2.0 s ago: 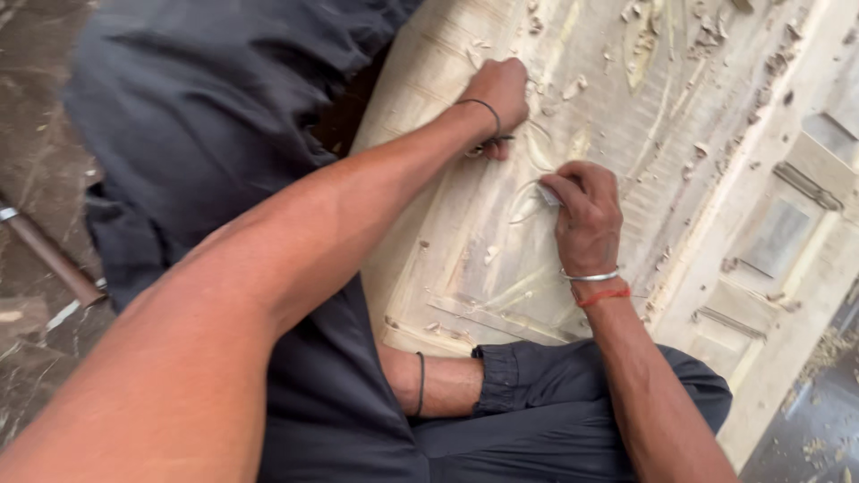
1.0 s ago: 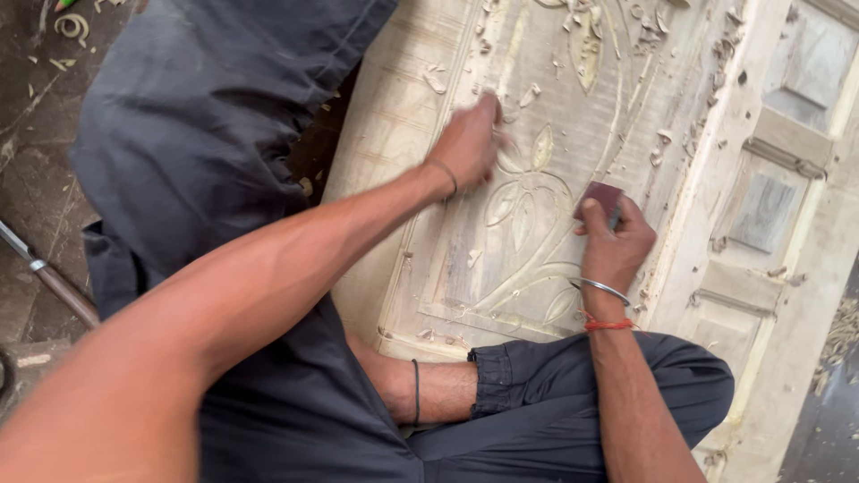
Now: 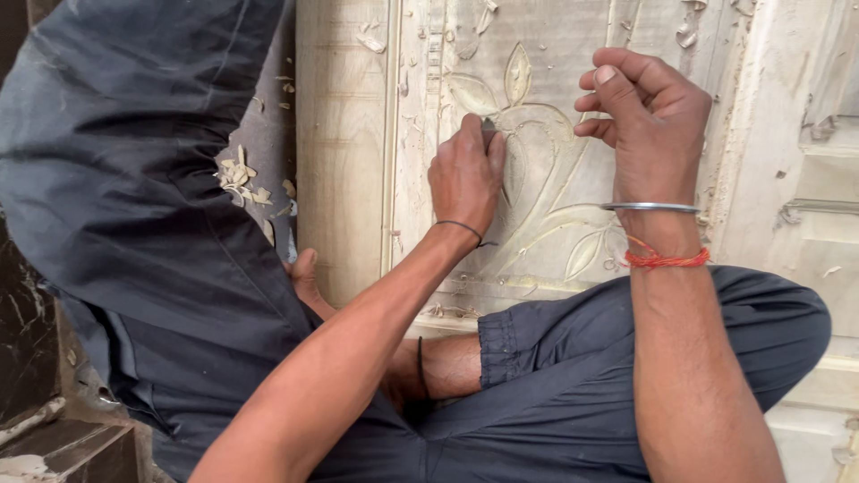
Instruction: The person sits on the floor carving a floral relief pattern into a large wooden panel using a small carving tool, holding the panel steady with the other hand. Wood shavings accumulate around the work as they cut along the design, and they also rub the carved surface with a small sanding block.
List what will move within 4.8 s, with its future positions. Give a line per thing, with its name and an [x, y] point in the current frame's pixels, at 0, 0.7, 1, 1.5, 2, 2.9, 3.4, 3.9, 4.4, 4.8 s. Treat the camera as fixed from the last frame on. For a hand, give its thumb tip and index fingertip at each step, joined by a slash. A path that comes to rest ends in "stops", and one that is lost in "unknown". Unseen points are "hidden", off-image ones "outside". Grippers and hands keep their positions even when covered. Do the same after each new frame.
small maroon sanding block: [487, 133] [489, 137] [489, 70] [500, 73] [510, 40] [504, 40] [497, 53] [497, 56] [505, 34] [501, 58]
left hand: [500, 136]/[482, 140] [501, 140]/[484, 142] [502, 76]/[487, 78] [510, 72]/[502, 70] [507, 60]/[499, 58] [499, 58]/[494, 57] [502, 64]/[494, 64] [506, 58]/[493, 57] [506, 54]/[494, 54] [505, 62]/[493, 62]
right hand: [602, 72]/[592, 58] [605, 66]/[595, 54] [627, 57]/[616, 46] [620, 67]/[610, 55] [613, 68]/[604, 53] [618, 61]/[607, 47] stops

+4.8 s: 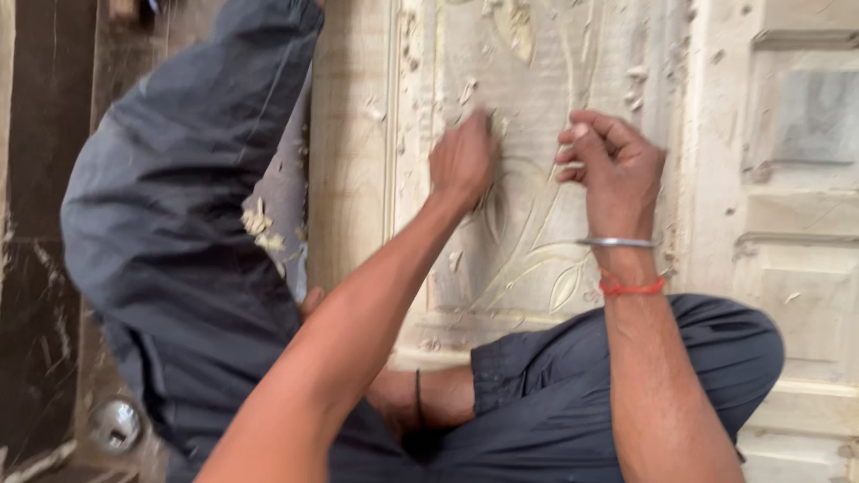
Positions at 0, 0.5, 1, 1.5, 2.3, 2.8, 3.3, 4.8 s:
small maroon sanding block: [489, 125] [484, 114] [476, 138] [485, 114] [486, 128] [490, 130] [492, 120] [491, 134]

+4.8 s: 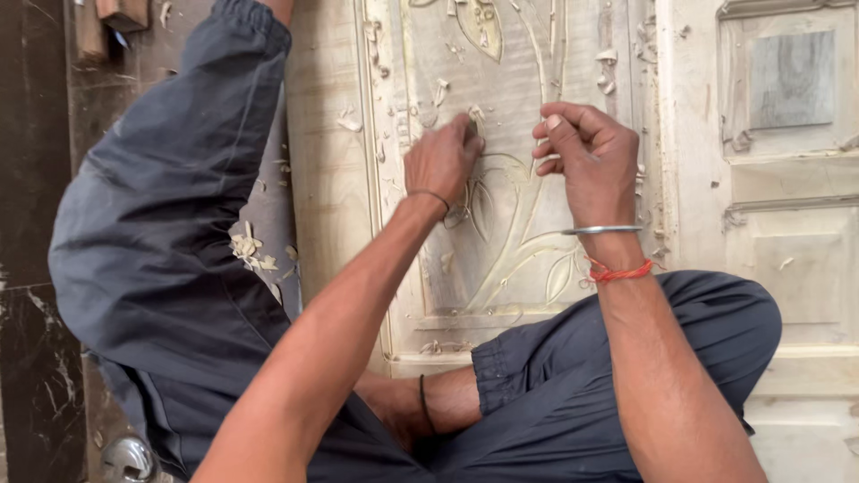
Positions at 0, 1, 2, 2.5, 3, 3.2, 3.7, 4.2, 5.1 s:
small maroon sanding block: [470, 131] [466, 119] [463, 100] [460, 136] [461, 104] [459, 134] [468, 120] [469, 136] [468, 116]
left hand: [482, 135]/[469, 132] [472, 132]/[462, 132] [466, 120]/[459, 123] [466, 133]/[459, 134] [466, 121]/[456, 123] [469, 134]/[459, 133] [472, 140]/[459, 135] [482, 141]/[469, 139] [480, 128]/[466, 129]

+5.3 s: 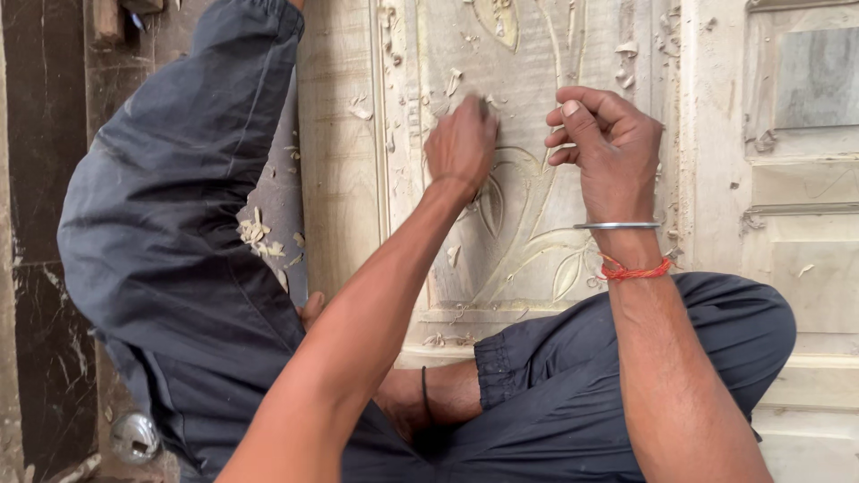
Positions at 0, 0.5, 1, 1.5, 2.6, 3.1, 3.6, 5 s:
small maroon sanding block: [482, 109] [477, 108] [470, 111] [478, 98] [573, 140] [576, 112] [555, 90] [572, 110]
left hand: [494, 118]/[480, 121] [491, 110]/[476, 115] [484, 119]/[471, 122] [480, 107]/[473, 108] [506, 116]/[504, 114] [496, 124]/[498, 115] [499, 117]/[501, 109] [505, 117]/[505, 103]
right hand: [569, 105]/[557, 98] [577, 102]/[566, 92] [568, 101]/[554, 94] [567, 100]/[556, 93] [571, 141]/[568, 128] [560, 110]/[583, 99] [548, 92]/[555, 94] [564, 103]/[574, 101]

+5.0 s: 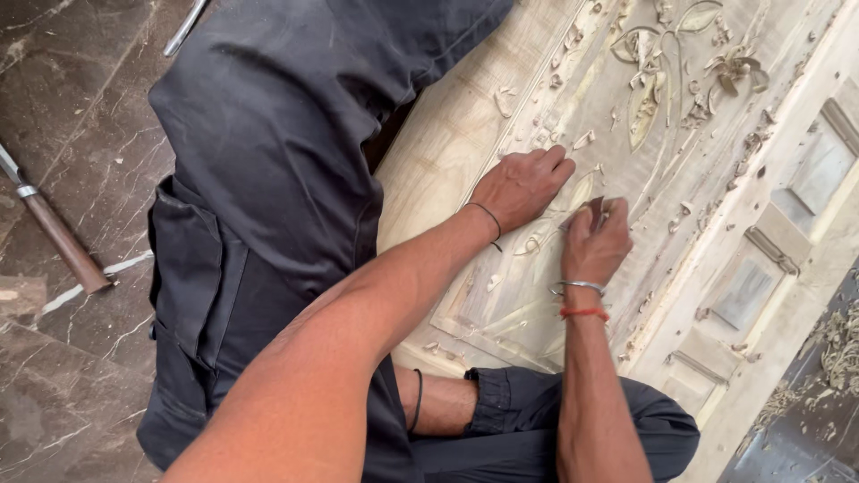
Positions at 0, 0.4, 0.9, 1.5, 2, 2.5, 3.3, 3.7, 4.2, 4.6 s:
small maroon sanding block: [595, 212] [607, 206] [603, 211] [601, 224] [584, 212] [584, 200] [588, 187] [590, 201] [589, 193] [580, 225]
right hand: [593, 203]/[600, 207] [592, 202]/[599, 210] [590, 207]/[596, 212] [587, 215]/[589, 218] [574, 206]/[582, 205] [581, 185]/[589, 191] [583, 176]/[592, 181] [584, 185]/[595, 191] [576, 196]/[585, 200] [577, 218]/[583, 212]

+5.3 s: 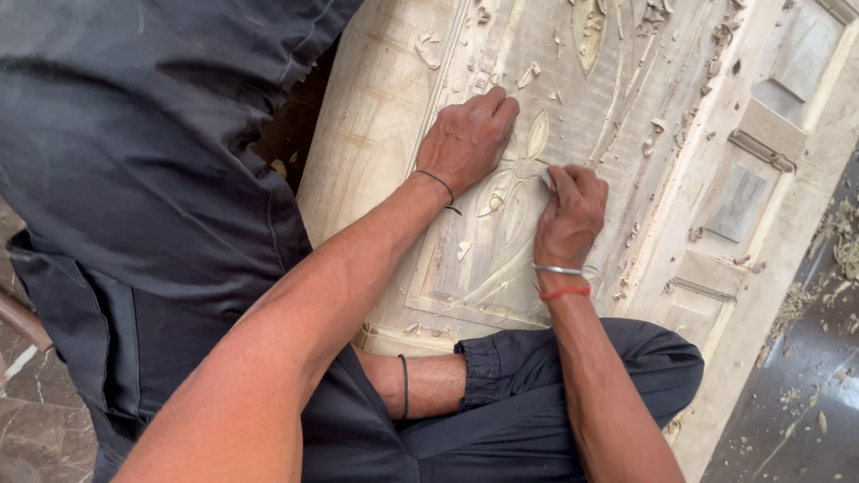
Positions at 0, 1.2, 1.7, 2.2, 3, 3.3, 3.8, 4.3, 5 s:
small maroon sanding block: [549, 180] [546, 175] [548, 180] [550, 180] [527, 173] [527, 178] [567, 199] [558, 186] [556, 207]
left hand: [505, 122]/[502, 119] [504, 122]/[502, 117] [502, 124]/[504, 114] [499, 122]/[500, 116] [501, 124]/[500, 117] [499, 120]/[499, 115] [499, 122]/[497, 115] [495, 123]/[492, 117] [489, 130]/[491, 118]
right hand: [563, 188]/[562, 170] [548, 184]/[534, 162] [556, 186]/[543, 162] [558, 186]/[549, 165] [550, 183]/[540, 164] [547, 186]/[539, 169] [554, 193]/[573, 193] [546, 194]/[560, 196] [540, 196]/[554, 200]

